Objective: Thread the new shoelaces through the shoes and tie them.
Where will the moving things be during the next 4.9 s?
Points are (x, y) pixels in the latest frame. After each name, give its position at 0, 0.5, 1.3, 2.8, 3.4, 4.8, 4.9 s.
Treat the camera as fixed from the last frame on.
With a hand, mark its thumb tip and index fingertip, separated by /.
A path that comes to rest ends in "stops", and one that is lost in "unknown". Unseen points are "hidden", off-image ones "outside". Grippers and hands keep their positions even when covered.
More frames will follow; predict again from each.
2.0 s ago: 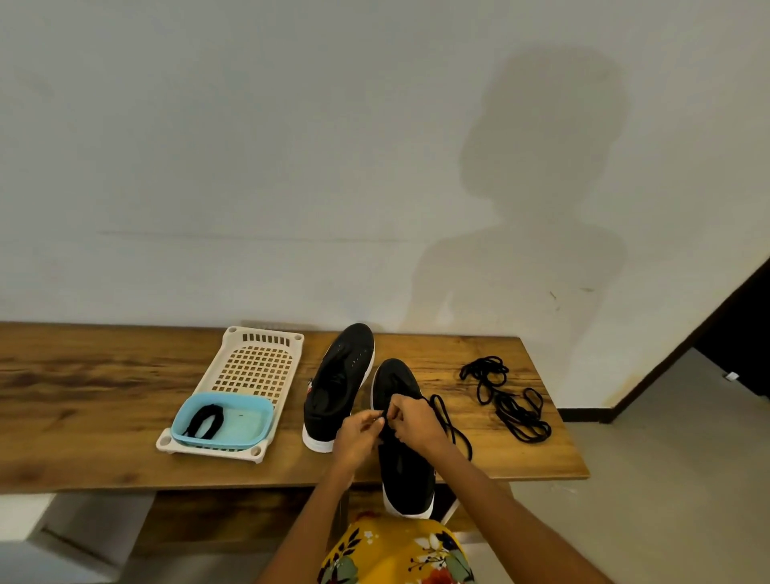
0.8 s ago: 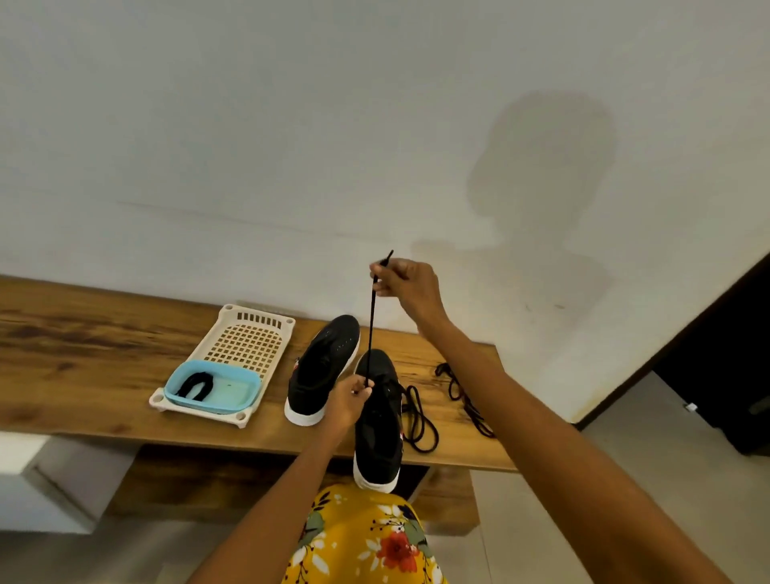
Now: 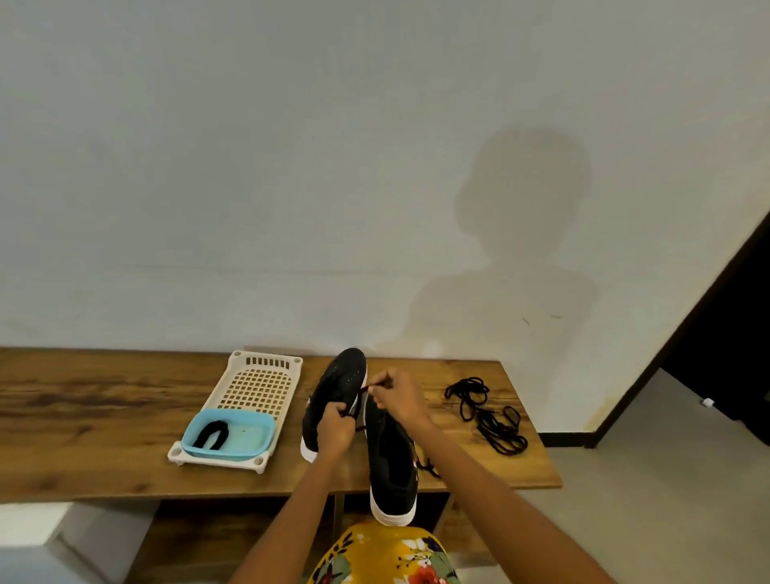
black shoelace: (365, 414) (399, 424) (434, 406) (438, 421) (421, 428) (383, 432) (381, 430)
left hand: (345, 421)/(343, 405) (353, 433)/(356, 423) (412, 390)/(416, 376) (441, 390)/(450, 387) (385, 398)/(379, 405) (369, 418)/(368, 417) (370, 419)/(368, 416)
right hand: (369, 388)/(369, 386) (365, 419)/(365, 414) (450, 354)/(442, 358) (438, 366)/(423, 385) (413, 382)/(415, 405) (385, 407)/(381, 410) (385, 406)/(382, 409)

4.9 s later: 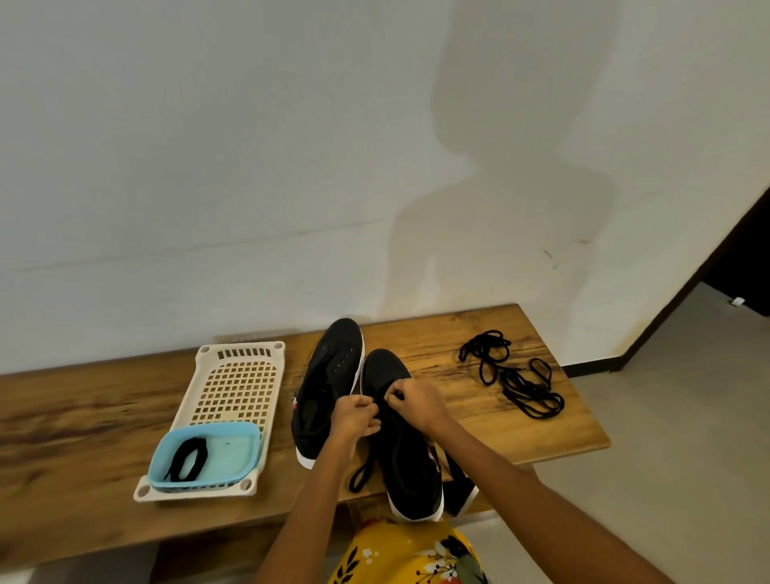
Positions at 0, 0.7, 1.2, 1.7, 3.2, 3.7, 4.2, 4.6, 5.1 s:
black shoelace: (390, 419) (390, 413) (405, 399) (387, 335) (379, 400) (394, 398) (394, 398) (394, 403) (405, 399)
left hand: (374, 408)/(372, 402) (369, 394)/(375, 397) (374, 373)/(380, 366) (373, 338)/(376, 348) (371, 375)/(375, 374) (394, 387)/(397, 377) (395, 390)/(401, 390) (400, 400)/(401, 398) (401, 398)/(404, 396)
right hand: (390, 391)/(387, 393) (387, 385)/(386, 374) (378, 350)/(390, 366) (410, 233)/(407, 242) (375, 385)/(371, 384) (408, 404)/(406, 391) (416, 407)/(412, 397) (426, 413)/(409, 403) (418, 395)/(416, 418)

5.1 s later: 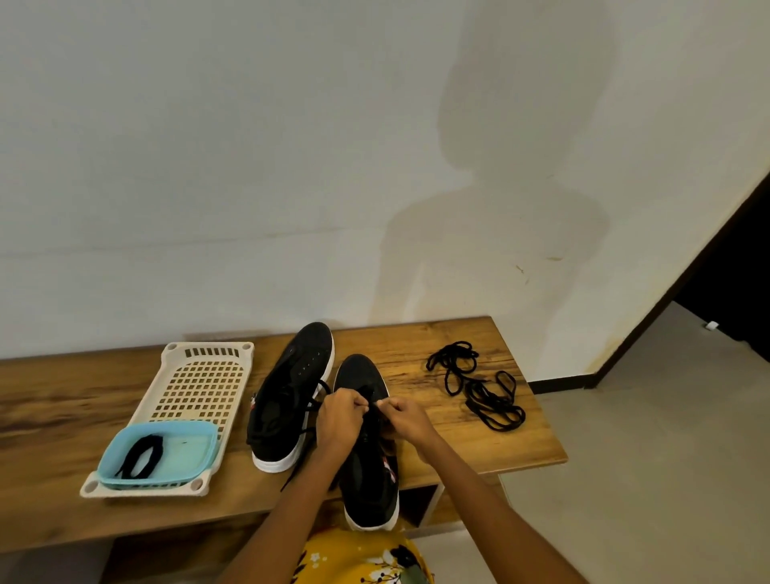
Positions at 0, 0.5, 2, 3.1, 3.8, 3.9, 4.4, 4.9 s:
black shoelace: (365, 405) (364, 407) (395, 334) (383, 414) (353, 416) (351, 417) (347, 420) (345, 418)
left hand: (362, 403)/(365, 402) (360, 409)/(362, 405) (349, 345)/(359, 337) (331, 428)/(329, 432) (344, 421)/(342, 427) (337, 422)/(342, 421) (331, 424)/(337, 415) (331, 418)/(343, 418)
right hand: (377, 401)/(374, 424) (376, 403)/(366, 406) (419, 273)/(406, 277) (407, 392)/(411, 393) (362, 412)/(356, 408) (358, 412)/(356, 407) (357, 408)/(355, 404) (354, 414)/(352, 412)

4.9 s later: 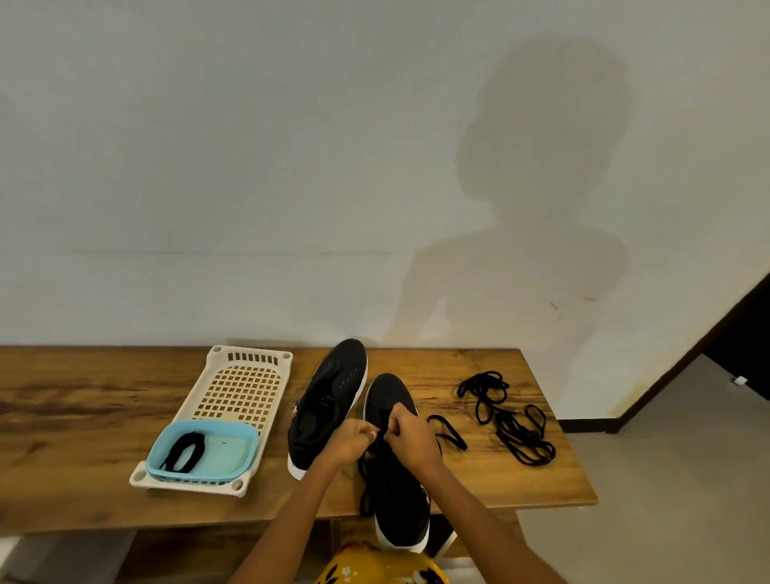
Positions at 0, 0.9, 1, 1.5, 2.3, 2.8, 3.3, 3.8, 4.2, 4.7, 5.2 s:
black sneaker with white sole: (396, 464) (400, 467) (399, 465) (399, 473) (399, 473) (402, 468) (408, 467) (409, 471) stops
black shoelace: (383, 435) (383, 412) (383, 403) (383, 378) (367, 430) (384, 435) (397, 429) (395, 441) (399, 432) (407, 441) (409, 440)
left hand: (370, 434)/(380, 435) (379, 422)/(390, 417) (387, 427)/(395, 426) (374, 323)/(386, 325) (361, 398)/(371, 381) (380, 410)/(386, 414) (381, 404)/(379, 379) (390, 394)/(396, 402) (414, 439)/(414, 445) (411, 439)/(412, 451) (408, 440)/(411, 449)
right hand: (391, 432)/(392, 430) (369, 360)/(372, 369) (370, 300)/(369, 302) (393, 379)/(390, 373) (380, 392)/(382, 397) (398, 456)/(410, 430) (425, 446)/(417, 432) (427, 449)/(415, 436) (426, 446)/(420, 439) (426, 450)/(422, 443) (417, 442)/(412, 441)

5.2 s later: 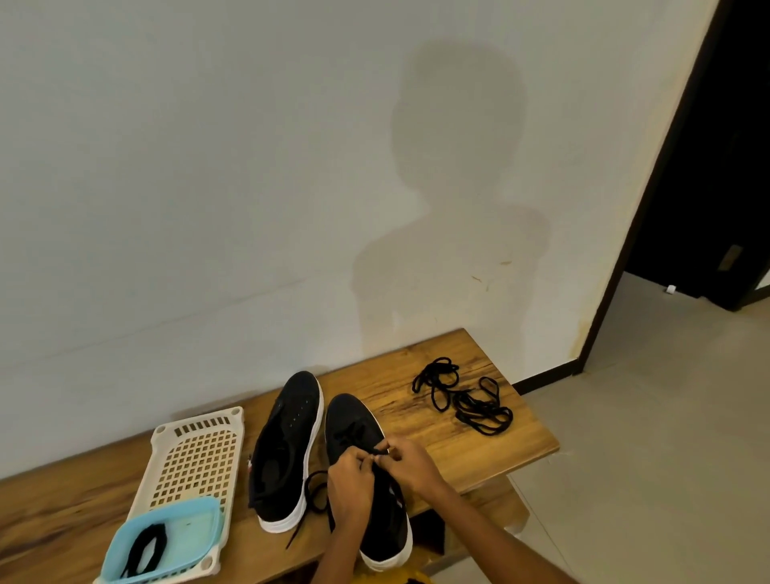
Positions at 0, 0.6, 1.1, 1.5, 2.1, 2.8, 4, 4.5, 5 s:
black sneaker with white sole: (372, 484) (367, 481) (364, 483) (363, 498) (363, 498) (366, 482) stops
black shoelace: (367, 454) (366, 448) (373, 404) (366, 408) (388, 403) (382, 442) (358, 439) stops
left hand: (365, 454)/(370, 462) (370, 452)/(375, 441) (375, 435)/(371, 437) (369, 365)/(377, 361) (327, 470)/(336, 465) (331, 468)/(330, 473) (338, 441)/(342, 434) (338, 443)/(339, 432) (329, 438)/(331, 433)
right hand: (375, 453)/(370, 454) (376, 444)/(376, 455) (401, 338)/(391, 341) (362, 414)/(359, 430) (414, 337)/(405, 343) (397, 451)/(388, 453) (370, 434)/(363, 426) (379, 426)/(375, 423) (369, 430)/(367, 428)

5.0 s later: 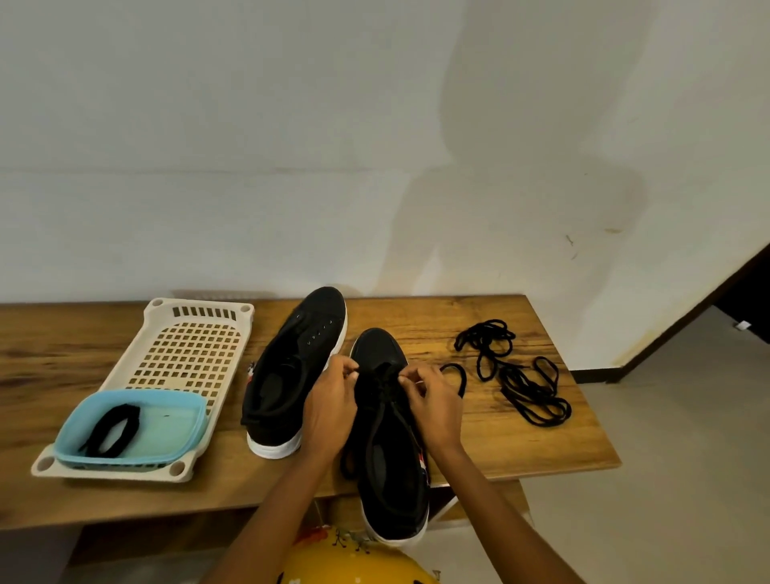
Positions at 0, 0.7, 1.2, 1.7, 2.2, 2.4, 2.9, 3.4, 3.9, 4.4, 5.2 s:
left hand: (351, 372)/(356, 367) (357, 375)/(348, 372) (362, 386)/(367, 377) (363, 386)/(364, 376) (361, 374)/(362, 378) (361, 381)/(365, 378) (354, 375)/(360, 373) (367, 394)/(374, 382) (375, 389)/(380, 382) (356, 403)/(368, 395) (364, 399)/(361, 389)
right hand: (401, 376)/(398, 373) (401, 384)/(398, 381) (402, 380)/(403, 387) (409, 385)/(415, 398) (408, 394)/(407, 381) (397, 387)/(400, 376) (395, 385)/(397, 385) (403, 382)/(403, 384) (403, 388)/(403, 382) (402, 390)/(401, 381) (390, 391)/(386, 387)

